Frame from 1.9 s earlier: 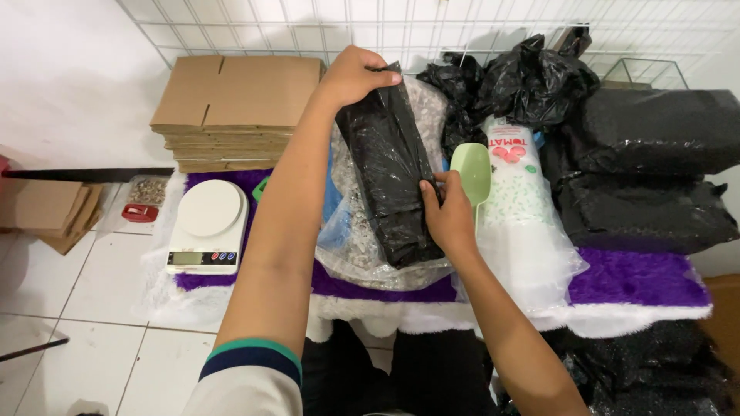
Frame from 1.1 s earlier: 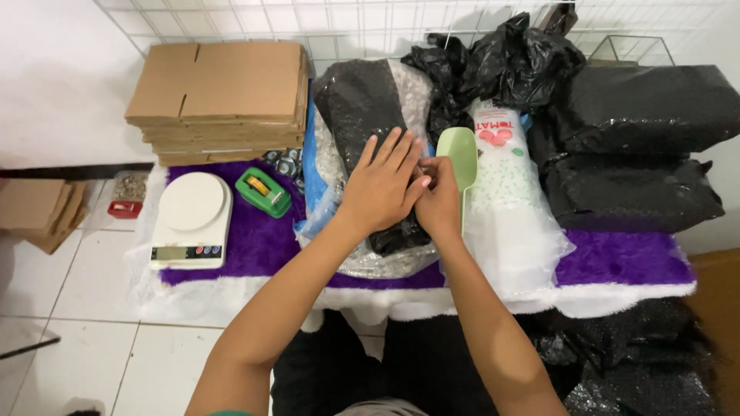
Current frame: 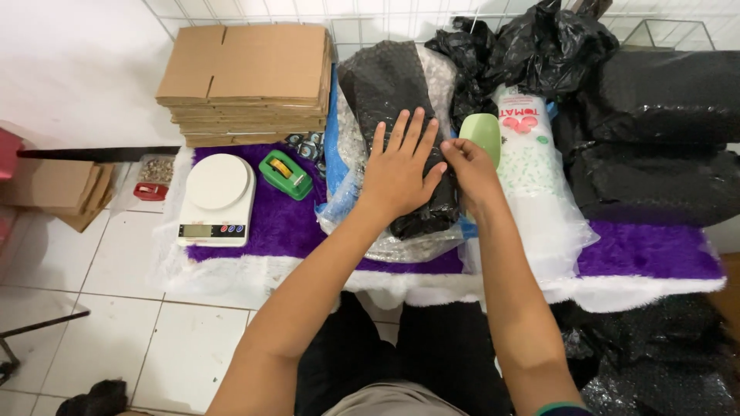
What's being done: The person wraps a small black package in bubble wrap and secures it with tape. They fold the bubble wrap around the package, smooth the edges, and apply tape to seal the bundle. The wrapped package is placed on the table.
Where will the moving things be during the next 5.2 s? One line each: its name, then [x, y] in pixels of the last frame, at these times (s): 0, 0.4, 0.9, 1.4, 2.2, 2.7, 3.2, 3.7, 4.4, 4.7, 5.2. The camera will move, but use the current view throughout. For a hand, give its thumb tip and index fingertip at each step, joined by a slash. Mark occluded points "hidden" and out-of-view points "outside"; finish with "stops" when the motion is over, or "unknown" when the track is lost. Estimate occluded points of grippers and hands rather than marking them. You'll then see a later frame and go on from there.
black plastic-wrapped package: [400, 136] [394, 139] [397, 141] [395, 141] [397, 142] [388, 140] [381, 141] [376, 143] stops
left hand: [444, 165]/[435, 121] [437, 169]/[430, 127] [437, 160]/[425, 119] [393, 128]/[347, 117] [416, 132]/[350, 118] [391, 137]/[344, 122] [380, 140]/[351, 128] [379, 160]/[347, 120] [298, 185]/[296, 183] [300, 176]/[297, 177] [301, 178]/[301, 178]
right hand: [440, 142]/[439, 143] [378, 130]/[388, 89] [412, 86]/[403, 68] [405, 112]/[422, 107] [408, 113]/[418, 103] [391, 122]/[400, 102] [370, 122]/[382, 109] [358, 132]/[382, 114] stops

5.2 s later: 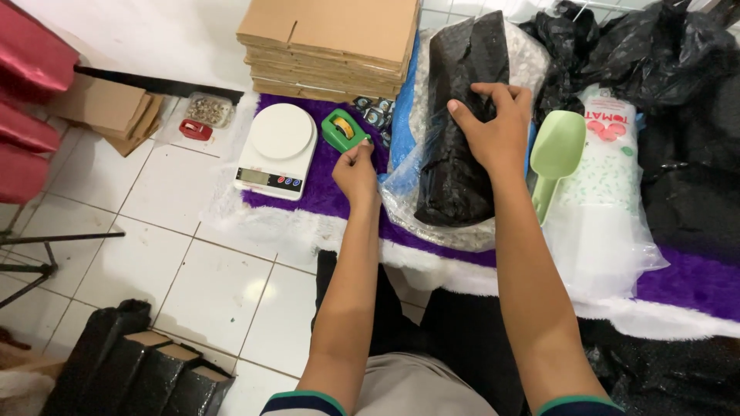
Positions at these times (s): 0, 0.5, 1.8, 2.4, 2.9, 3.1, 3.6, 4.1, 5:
black plastic-wrapped package: [461, 121] [463, 123] [462, 125] [463, 124] [470, 123] [477, 124] [483, 123] [485, 125] [491, 126]
left hand: [369, 144]/[368, 144] [369, 147]/[375, 149] [375, 151]/[380, 158] [380, 159]/[380, 162] [463, 137]/[449, 111] [479, 140]/[478, 100] [494, 144]/[493, 111] [495, 147]/[499, 126] [509, 135]/[517, 113]
right hand: [452, 104]/[477, 91] [455, 102]/[474, 89] [451, 103]/[470, 94] [449, 105]/[469, 94] [461, 102]/[479, 92] [477, 106]/[490, 91] [511, 108]/[511, 91] [504, 115]/[508, 97] [527, 114]/[524, 115]

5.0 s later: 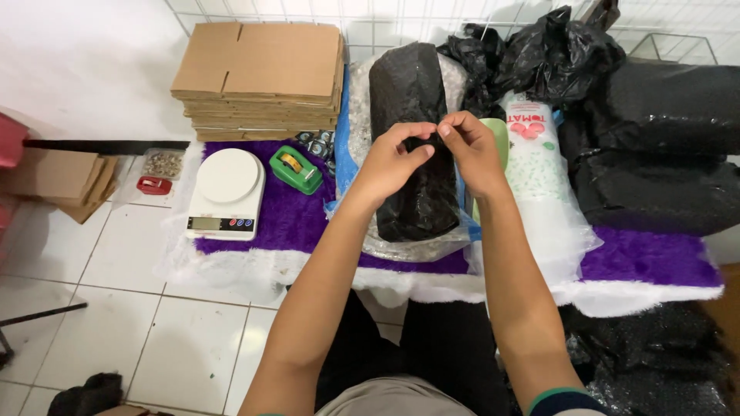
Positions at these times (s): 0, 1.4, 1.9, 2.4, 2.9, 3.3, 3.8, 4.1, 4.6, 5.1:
black plastic-wrapped package: [413, 142] [393, 140] stops
left hand: [429, 148]/[433, 128] [378, 139]/[379, 126] [384, 147]/[388, 132] [382, 138]/[383, 122] [382, 134]/[382, 117] [386, 135]/[388, 110] [389, 137]/[387, 112] [387, 135]/[389, 113] [386, 132]/[394, 113] [378, 121]/[393, 110]
right hand: [444, 127]/[442, 128] [384, 147]/[422, 92] [396, 111]/[418, 84] [384, 107]/[421, 67] [384, 107]/[424, 66] [403, 115]/[388, 114] [423, 138]/[390, 122] [417, 158]/[394, 130] stops

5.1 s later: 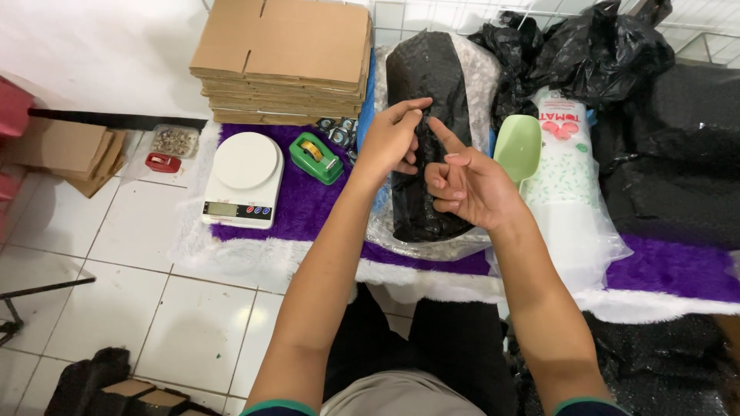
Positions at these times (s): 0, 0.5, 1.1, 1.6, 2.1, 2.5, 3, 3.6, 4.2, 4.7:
black plastic-wrapped package: [430, 136] [430, 136] [431, 135] [433, 135] [428, 137] [429, 138] [431, 140] [445, 137] [430, 141] [441, 151]
left hand: [414, 113]/[428, 102] [421, 128]/[427, 103] [421, 120]/[432, 104] [426, 118]/[432, 102] [419, 118]/[424, 105] [426, 117]/[431, 105] [428, 119]/[433, 101] [412, 146]/[387, 123] [440, 166]/[384, 135] [445, 149]/[401, 122]
right hand: [450, 159]/[429, 120] [462, 156]/[443, 113] [457, 152]/[435, 120] [461, 149]/[436, 123] [464, 152]/[468, 109] [439, 155]/[431, 116] [445, 157]/[440, 124] [512, 133]/[505, 124] [456, 157]/[476, 134] [458, 198]/[487, 136]

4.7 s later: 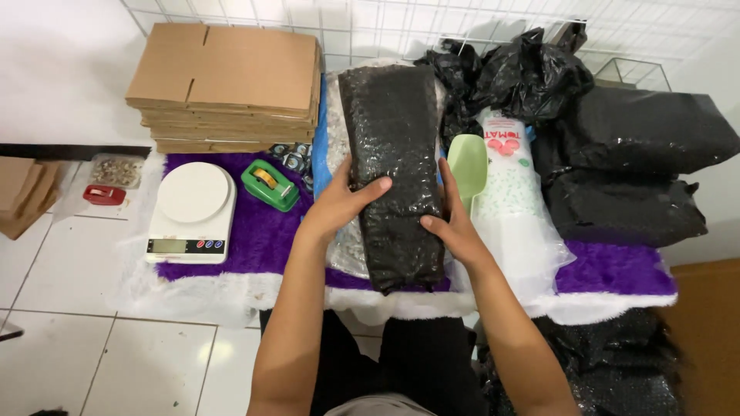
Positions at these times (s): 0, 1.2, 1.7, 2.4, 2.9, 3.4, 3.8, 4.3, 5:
black plastic-wrapped package: [394, 176] [403, 161] [402, 160] [387, 124] [387, 133] [393, 137] [393, 136] [389, 118] [392, 117]
left hand: [397, 176]/[354, 148] [449, 260]/[447, 237] [400, 213]/[362, 176] [362, 170]/[351, 138] [351, 194]/[343, 186] [373, 207]/[357, 202] [377, 198]/[355, 197] [373, 159]/[358, 168] [375, 183]/[366, 193]
right hand: [414, 222]/[438, 159] [409, 102]/[422, 99] [421, 210]/[442, 178] [407, 174]/[430, 157] [410, 192]/[425, 195] [420, 198]/[435, 188] [415, 203]/[430, 187] [412, 167]/[424, 167] [413, 181]/[426, 183]

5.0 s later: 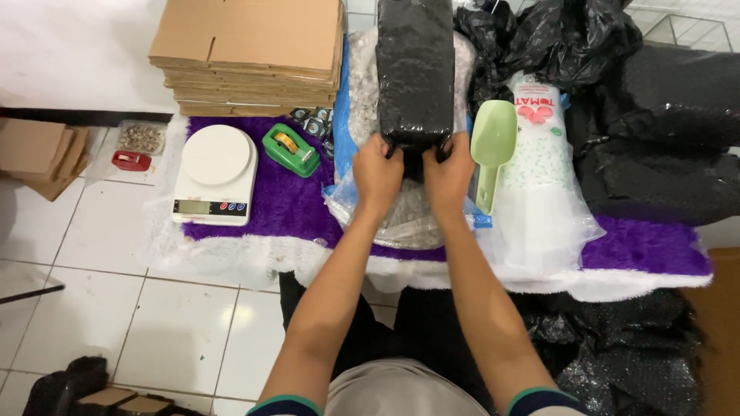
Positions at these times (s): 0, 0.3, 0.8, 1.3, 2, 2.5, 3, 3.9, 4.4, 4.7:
black plastic-wrapped package: [415, 79] [417, 70] [413, 51] [414, 55] [406, 41] [400, 60] [396, 76] [397, 82] [391, 86] [392, 88]
left hand: [395, 149]/[386, 159] [408, 144]/[395, 152] [391, 123]/[433, 111] [409, 126]/[422, 127] [411, 117]/[416, 102] [409, 132]/[396, 137] [408, 136]/[398, 138] [403, 147]/[391, 127] [398, 163]/[386, 133] [399, 153]/[388, 145]
right hand: [434, 148]/[448, 150] [433, 143]/[441, 145] [450, 145]/[436, 110] [445, 130]/[435, 119] [459, 124]/[447, 85] [426, 148]/[426, 131] [414, 143]/[413, 125] [412, 124]/[412, 123] [405, 132]/[405, 136] [405, 136]/[406, 139]

